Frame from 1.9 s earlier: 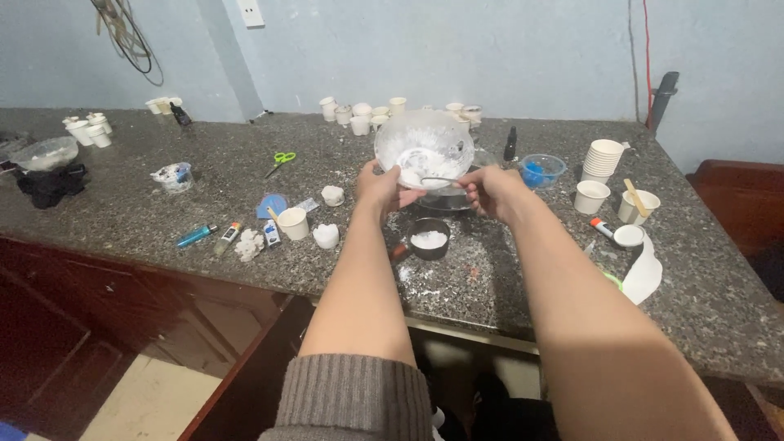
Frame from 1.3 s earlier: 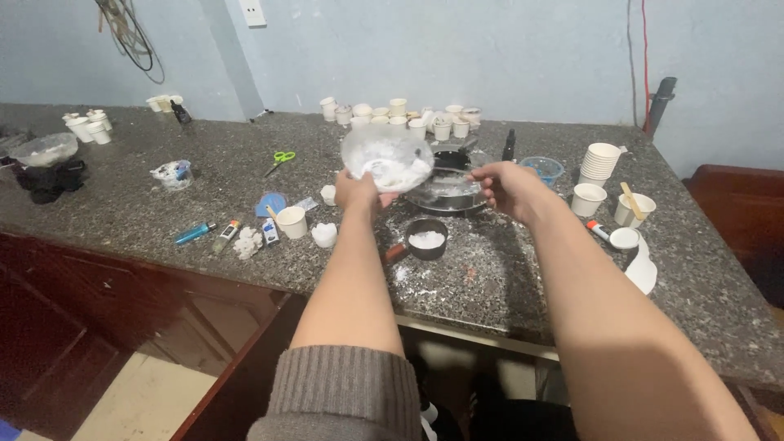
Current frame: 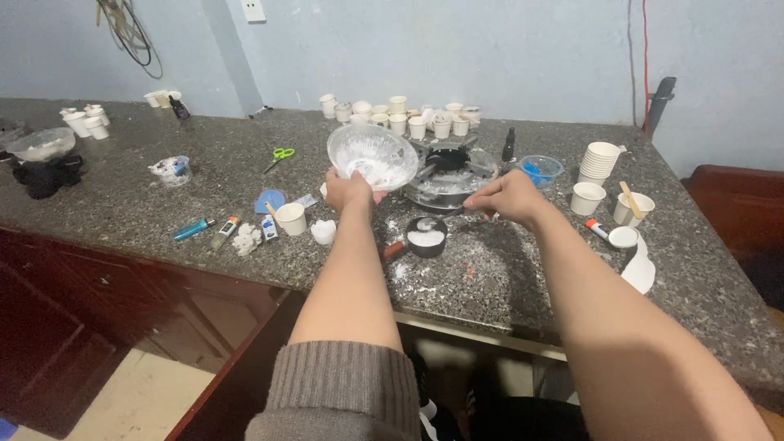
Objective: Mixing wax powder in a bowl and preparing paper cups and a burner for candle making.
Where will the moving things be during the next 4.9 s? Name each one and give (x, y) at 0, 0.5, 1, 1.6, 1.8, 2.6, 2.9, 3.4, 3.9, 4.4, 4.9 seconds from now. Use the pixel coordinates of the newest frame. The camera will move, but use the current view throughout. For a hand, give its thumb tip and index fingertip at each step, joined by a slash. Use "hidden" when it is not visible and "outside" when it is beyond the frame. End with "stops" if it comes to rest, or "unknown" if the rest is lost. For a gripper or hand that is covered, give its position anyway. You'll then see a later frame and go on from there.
clear plastic bowl of wax powder: (372, 158) (395, 153) (424, 143) (428, 148) (428, 152) (424, 155) (379, 161) (364, 185) (370, 179) (374, 183) (356, 201)
metal spoon: (448, 214) (468, 177) (447, 174) (444, 167) (444, 173) (438, 164) (447, 164) (443, 218) (448, 201) (404, 189) (381, 202)
left hand: (359, 172)/(339, 169) (371, 170)/(353, 160) (397, 161)/(379, 150) (397, 166)/(383, 161) (395, 167)/(381, 161) (394, 169)/(381, 165) (365, 182)/(352, 183) (350, 201)/(342, 201) (357, 201)/(345, 196) (363, 203)/(349, 200) (344, 221)/(333, 221)
right hand: (467, 204)/(468, 199) (487, 170)/(488, 175) (465, 176)/(466, 180) (463, 166)/(464, 165) (459, 174)/(459, 173) (459, 172)/(459, 177) (470, 172)/(471, 176) (462, 212)/(465, 212) (465, 191)/(470, 191) (416, 183)/(423, 180) (500, 198)/(501, 197)

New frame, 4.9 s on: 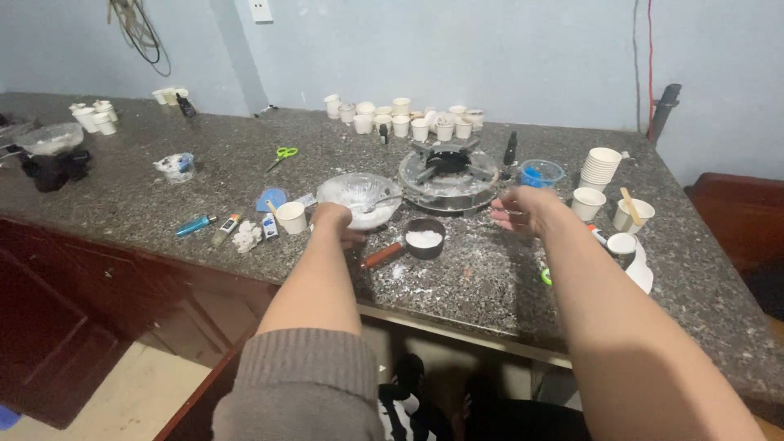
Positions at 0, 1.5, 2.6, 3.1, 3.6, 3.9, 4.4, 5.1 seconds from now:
clear plastic bowl of wax powder: (359, 201) (410, 115) stops
small black saucepan with wooden handle: (424, 238) (497, 252) (503, 249) stops
left hand: (347, 221)/(335, 220) (459, 261)/(460, 256) (403, 277)/(412, 257) (450, 271)/(478, 228) (450, 211)/(501, 186) (477, 99)/(493, 52) (587, 181)/(611, 150) (539, 121)/(603, 126)
right hand: (503, 201)/(504, 200) (651, 148)/(638, 148) unknown

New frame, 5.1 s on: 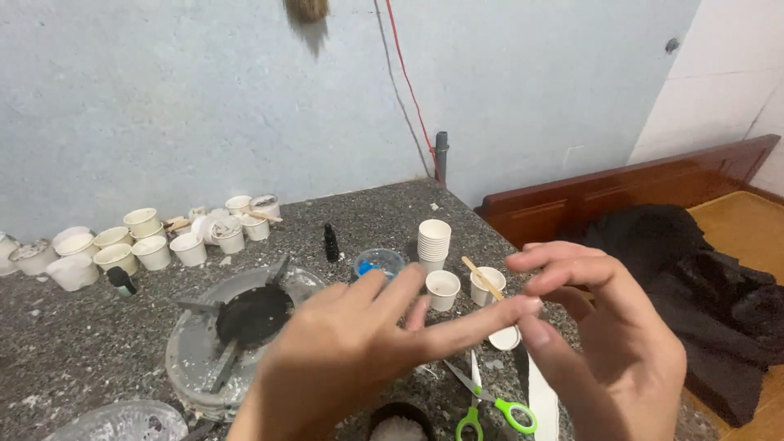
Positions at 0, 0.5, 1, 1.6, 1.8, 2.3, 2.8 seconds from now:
left hand: (402, 284)/(526, 297) (391, 283)/(502, 296) (396, 286)/(500, 292) (386, 285)/(512, 298) (380, 284)/(510, 298) (387, 278)/(511, 300) (387, 293)/(447, 248)
right hand: (523, 314)/(533, 296) (510, 318)/(521, 297) (510, 317)/(521, 296) (512, 322)/(523, 299) (514, 322)/(524, 301) (512, 325)/(523, 303) (509, 291)/(515, 253)

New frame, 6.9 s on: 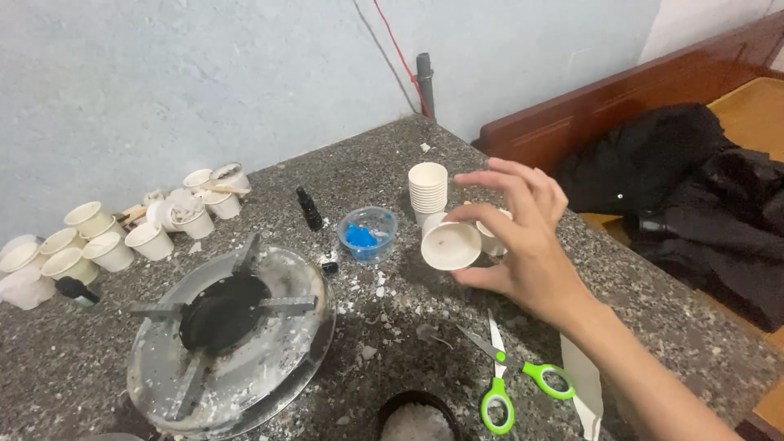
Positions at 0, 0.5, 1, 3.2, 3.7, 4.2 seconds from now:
white paper cup: (450, 244) (450, 219) (452, 243) stops
green and white handled scissors: (506, 366) (506, 366) (506, 366) (490, 350) (410, 216) (389, 233)
right hand: (440, 280)/(452, 223) (446, 248)/(450, 208) (378, 215)/(386, 203) (528, 370)/(512, 363) (445, 241)/(424, 212) (404, 237)/(424, 226)

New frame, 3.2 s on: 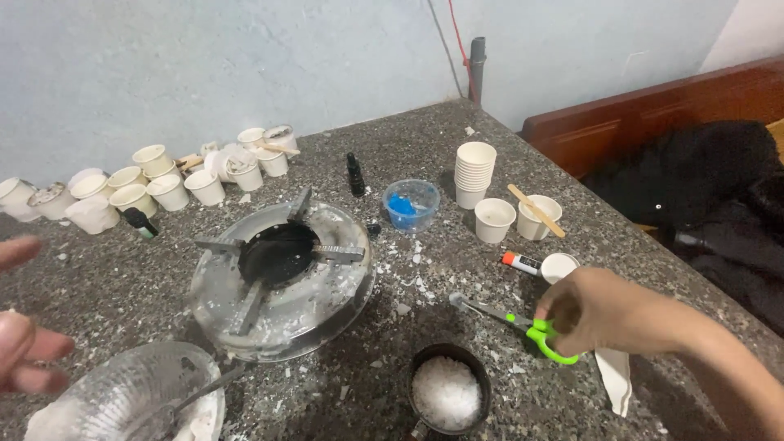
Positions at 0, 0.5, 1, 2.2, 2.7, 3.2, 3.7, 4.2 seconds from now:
green and white handled scissors: (521, 323) (462, 185) (437, 201) (429, 200) (436, 185) (435, 204) (430, 207) (435, 199)
right hand: (556, 347)/(539, 339) (492, 214)/(474, 185) (450, 208)/(471, 199) (427, 209)/(442, 205) (463, 188)/(454, 181) (446, 210)/(446, 192) (435, 203)/(451, 186) (458, 185)/(459, 184)

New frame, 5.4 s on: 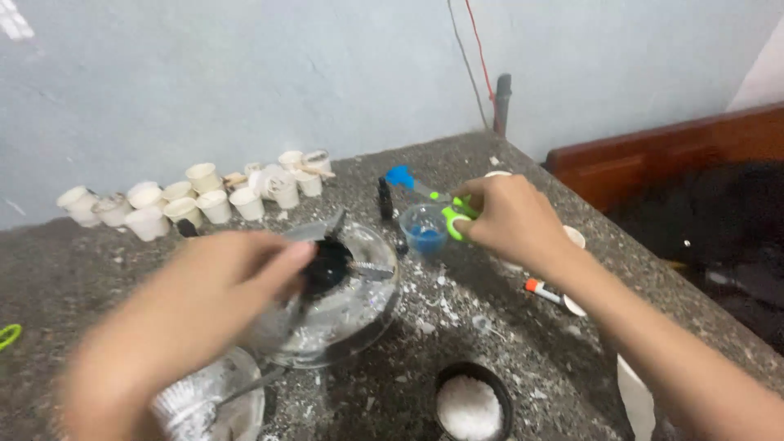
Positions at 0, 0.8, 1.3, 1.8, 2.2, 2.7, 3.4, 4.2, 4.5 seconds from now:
green and white handled scissors: (441, 200) (410, 210) (404, 211) (351, 207) (262, 214) (252, 236) (329, 250) (315, 258) (267, 274)
lump of blue fuel gel: (399, 176) (377, 171) (376, 175) (343, 163) (270, 167) (268, 194) (353, 207) (337, 217) (286, 238)
white and orange lighter: (544, 293) (544, 293) (544, 293) (544, 293) (540, 287) (522, 244) (396, 253) (441, 250) (602, 206)
left hand: (311, 254)/(308, 307) (412, 221)/(430, 230) (410, 220)/(423, 239) (348, 206)/(366, 238) (258, 208)/(259, 257) (250, 225)/(203, 265) (317, 245)/(318, 283) (306, 250)/(303, 293) (276, 279)/(260, 320)
right hand: (455, 224)/(455, 197) (429, 230)/(435, 230) (443, 244)/(434, 239) (510, 213)/(517, 196) (538, 287)/(558, 289) (516, 267)/(515, 246) (384, 228)/(403, 266) (440, 217)/(435, 266) (608, 183)/(586, 200)

